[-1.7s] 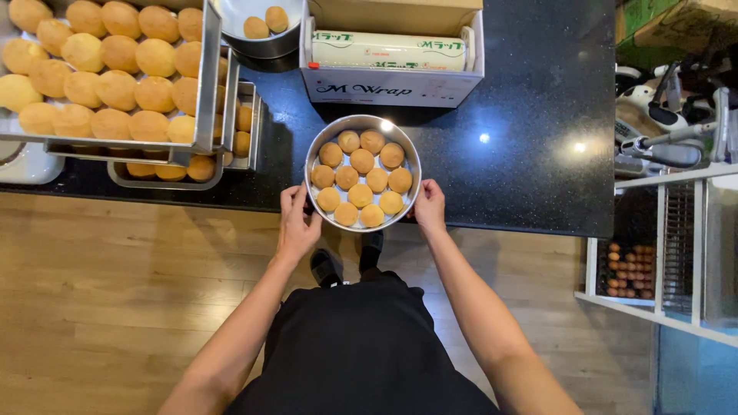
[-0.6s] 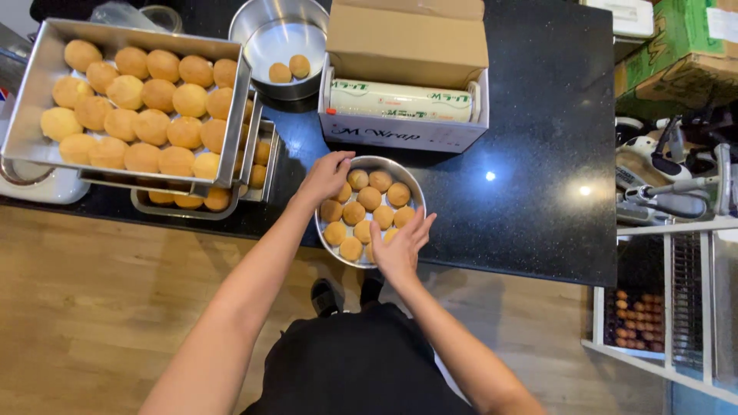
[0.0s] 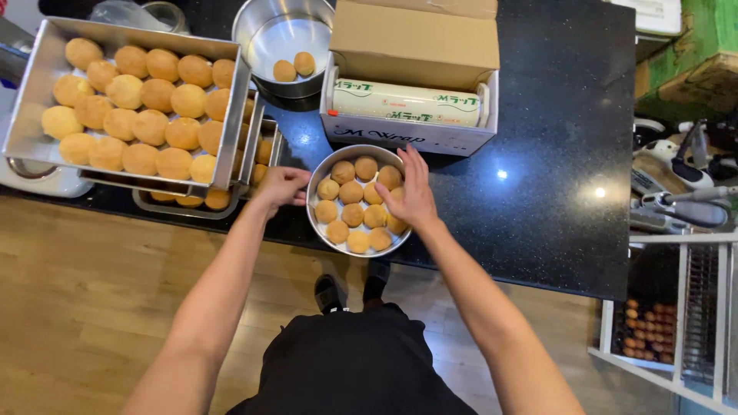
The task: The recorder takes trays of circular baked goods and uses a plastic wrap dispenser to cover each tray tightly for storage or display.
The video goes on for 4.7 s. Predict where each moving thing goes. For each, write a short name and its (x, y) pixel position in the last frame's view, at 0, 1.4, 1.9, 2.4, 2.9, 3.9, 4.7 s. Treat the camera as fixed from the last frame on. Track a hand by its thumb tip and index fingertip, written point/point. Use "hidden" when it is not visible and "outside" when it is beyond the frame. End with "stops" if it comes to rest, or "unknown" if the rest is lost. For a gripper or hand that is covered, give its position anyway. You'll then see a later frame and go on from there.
round metal pan full of buns: (361, 202) (360, 211) (387, 210) (500, 215) (555, 139) (539, 82) (539, 82)
large rectangular metal tray of buns: (133, 106) (133, 106) (133, 106) (133, 106) (133, 106) (159, 118) (377, 216)
left hand: (310, 177)/(314, 180) (308, 189)/(310, 204) (328, 199)/(327, 207) (435, 199)/(430, 207) (508, 214)/(501, 208) (132, 166)/(159, 180) (317, 217)/(308, 220)
right hand: (378, 187)/(402, 151) (416, 224)/(413, 231) (440, 219)/(434, 227) (539, 241)/(529, 254) (547, 185)/(538, 187) (508, 95)/(516, 98) (431, 211)/(440, 226)

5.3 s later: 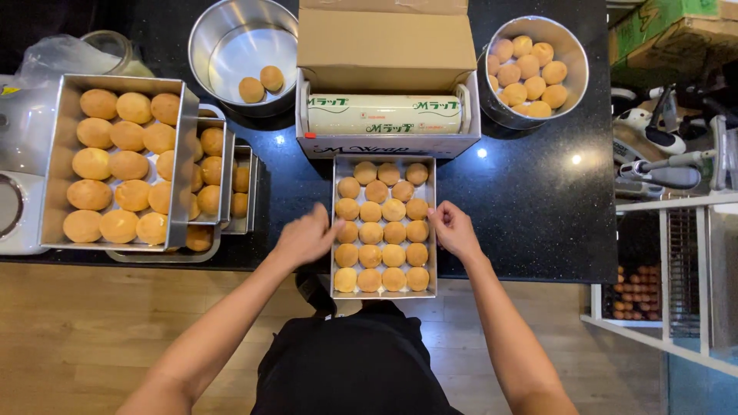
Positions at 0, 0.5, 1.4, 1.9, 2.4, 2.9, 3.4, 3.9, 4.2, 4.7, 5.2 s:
roll of plastic wrap: (384, 114) (384, 114) (390, 131) (389, 118) stops
clear plastic wrap sheet: hidden hidden (416, 67) (398, 271) (387, 235) (385, 234) (376, 241) (377, 229) (377, 229) (385, 224) (375, 241)
left hand: (338, 220)/(318, 218) (323, 125)/(310, 125) outside/(331, 15) (301, 341)/(294, 362) (326, 284)/(322, 295) (321, 239)/(323, 244) (317, 150)/(315, 154) (315, 142)/(321, 152) (333, 143)/(330, 158) (321, 140)/(330, 146) (316, 174)/(320, 173)
right hand: (430, 209)/(440, 219) (455, 124)/(470, 136) (529, 26)/(526, 32) (508, 338)/(512, 344) (445, 290)/(442, 300) (457, 233)/(458, 234) (302, 136)/(308, 135) (498, 140)/(505, 143) (445, 149)/(433, 155) (443, 150)/(443, 158) (434, 178)/(432, 174)

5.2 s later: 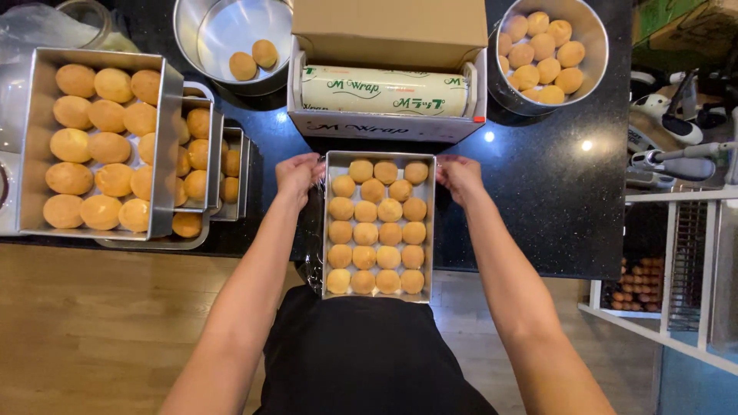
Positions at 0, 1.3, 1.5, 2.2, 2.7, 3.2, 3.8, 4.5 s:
large rectangular metal tray of buns: (378, 226) (378, 226) (388, 226) (384, 227) (381, 231) (386, 225) (386, 223) (384, 212)
clear plastic wrap sheet: (376, 226) (381, 229) (384, 224) (383, 221) (382, 222) (385, 217) (385, 216) (383, 206)
left hand: (315, 155)/(318, 153) (329, 183)/(325, 170) (327, 208)/(333, 189) (329, 278)/(331, 282) (324, 280)/(328, 280) (324, 275)/(327, 277) (328, 277)/(333, 275) (316, 262)/(322, 266)
right hand: (440, 161)/(437, 157) (439, 172)/(440, 171) (450, 198)/(445, 190) (448, 278)/(436, 276) (447, 289)/(437, 284) (448, 286)/(441, 284) (446, 284)/(442, 285) (436, 266)/(431, 265)

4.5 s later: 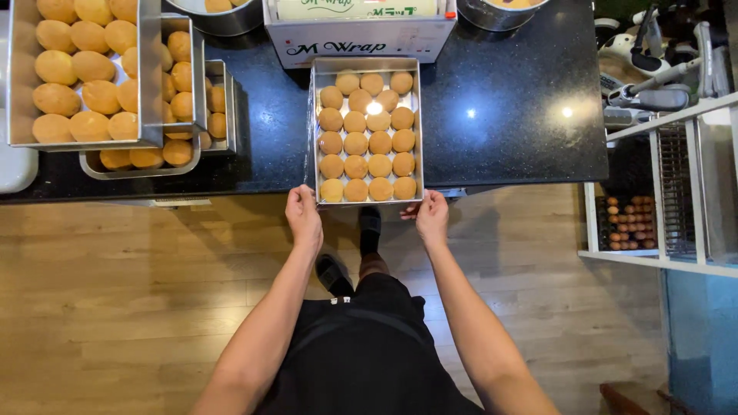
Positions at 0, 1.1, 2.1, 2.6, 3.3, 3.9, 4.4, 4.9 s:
left hand: (303, 188)/(310, 193) (312, 167)/(315, 186) (315, 151)/(317, 159) (314, 127)/(315, 135) (314, 117)/(312, 129) (310, 103)/(311, 103) (315, 100)/(312, 99) (305, 156)/(312, 130)
right hand: (425, 191)/(420, 193) (425, 170)/(416, 179) (431, 145)/(420, 152) (429, 138)/(422, 143) (432, 139)/(424, 149) (425, 121)/(424, 116) (422, 140)/(429, 131) (409, 144)/(419, 128)

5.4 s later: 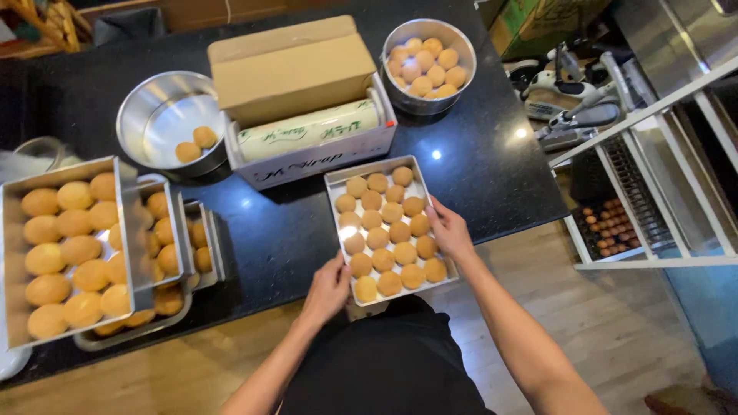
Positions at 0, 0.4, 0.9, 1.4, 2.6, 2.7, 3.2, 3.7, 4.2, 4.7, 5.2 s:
large rectangular metal tray of buns: (390, 231) (475, 193) (473, 101) (434, 57) (430, 43) stops
small deep rectangular metal tray of buns: (72, 251) hidden hidden hidden (64, 247) (62, 247) (295, 241) (326, 237) (326, 228) stops
roll of plastic wrap: (308, 130) (308, 130) (308, 130) (308, 130) (308, 130) (308, 130) (308, 130) (308, 130) (308, 130) (305, 134) (284, 123)
clear plastic wrap sheet: (390, 231) (475, 193) (473, 101) (434, 57) (430, 43) stops
clear plastic wrap sheet: hidden hidden hidden hidden hidden hidden hidden hidden hidden (301, 121) (255, 70)
left hand: (349, 266)/(350, 247) (444, 219)/(443, 197) (447, 123)/(443, 106) (409, 84)/(401, 67) outside outside (263, 262)/(252, 265) (291, 247)/(277, 247) (247, 159)/(236, 168) (226, 125)/(226, 132) unknown
right hand: (429, 211)/(430, 197) (514, 178)/(511, 169) (518, 87)/(517, 78) (476, 35)/(473, 29) (109, 232)/(127, 230) (119, 229)/(139, 226) (334, 227)/(346, 230) (357, 218)/(370, 219) (361, 121)/(381, 132) (367, 98)/(375, 106) outside/(401, 4)

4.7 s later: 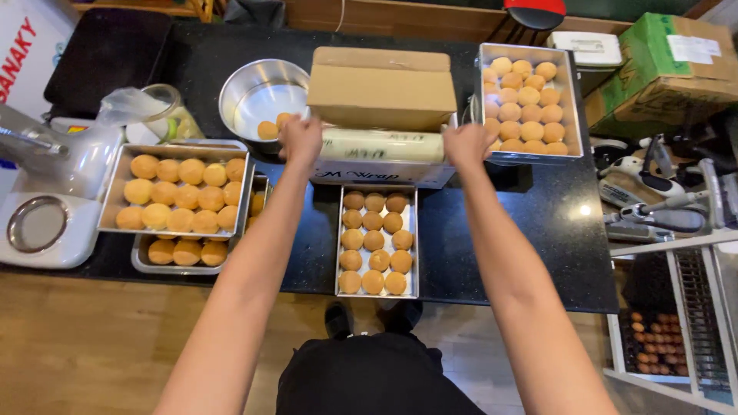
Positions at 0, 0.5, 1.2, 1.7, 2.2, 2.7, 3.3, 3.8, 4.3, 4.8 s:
small deep rectangular metal tray of buns: (377, 242) (377, 242) (377, 242) (377, 242) (377, 242) (377, 242) (377, 242) (377, 242) (377, 242) (361, 248)
clear plastic wrap sheet: (383, 134) (379, 91) (371, 237) (371, 229) (376, 235) (378, 223) (371, 228) (367, 223) (365, 240) (361, 249)
right hand: (449, 131)/(453, 140) (530, 53)/(528, 75) (427, 296)/(430, 306) (420, 263)/(417, 271) (438, 165)/(433, 169) (438, 170)/(430, 172) (411, 171)/(409, 177) (411, 168)/(412, 170) (408, 181)/(407, 185) (399, 213)/(402, 210)

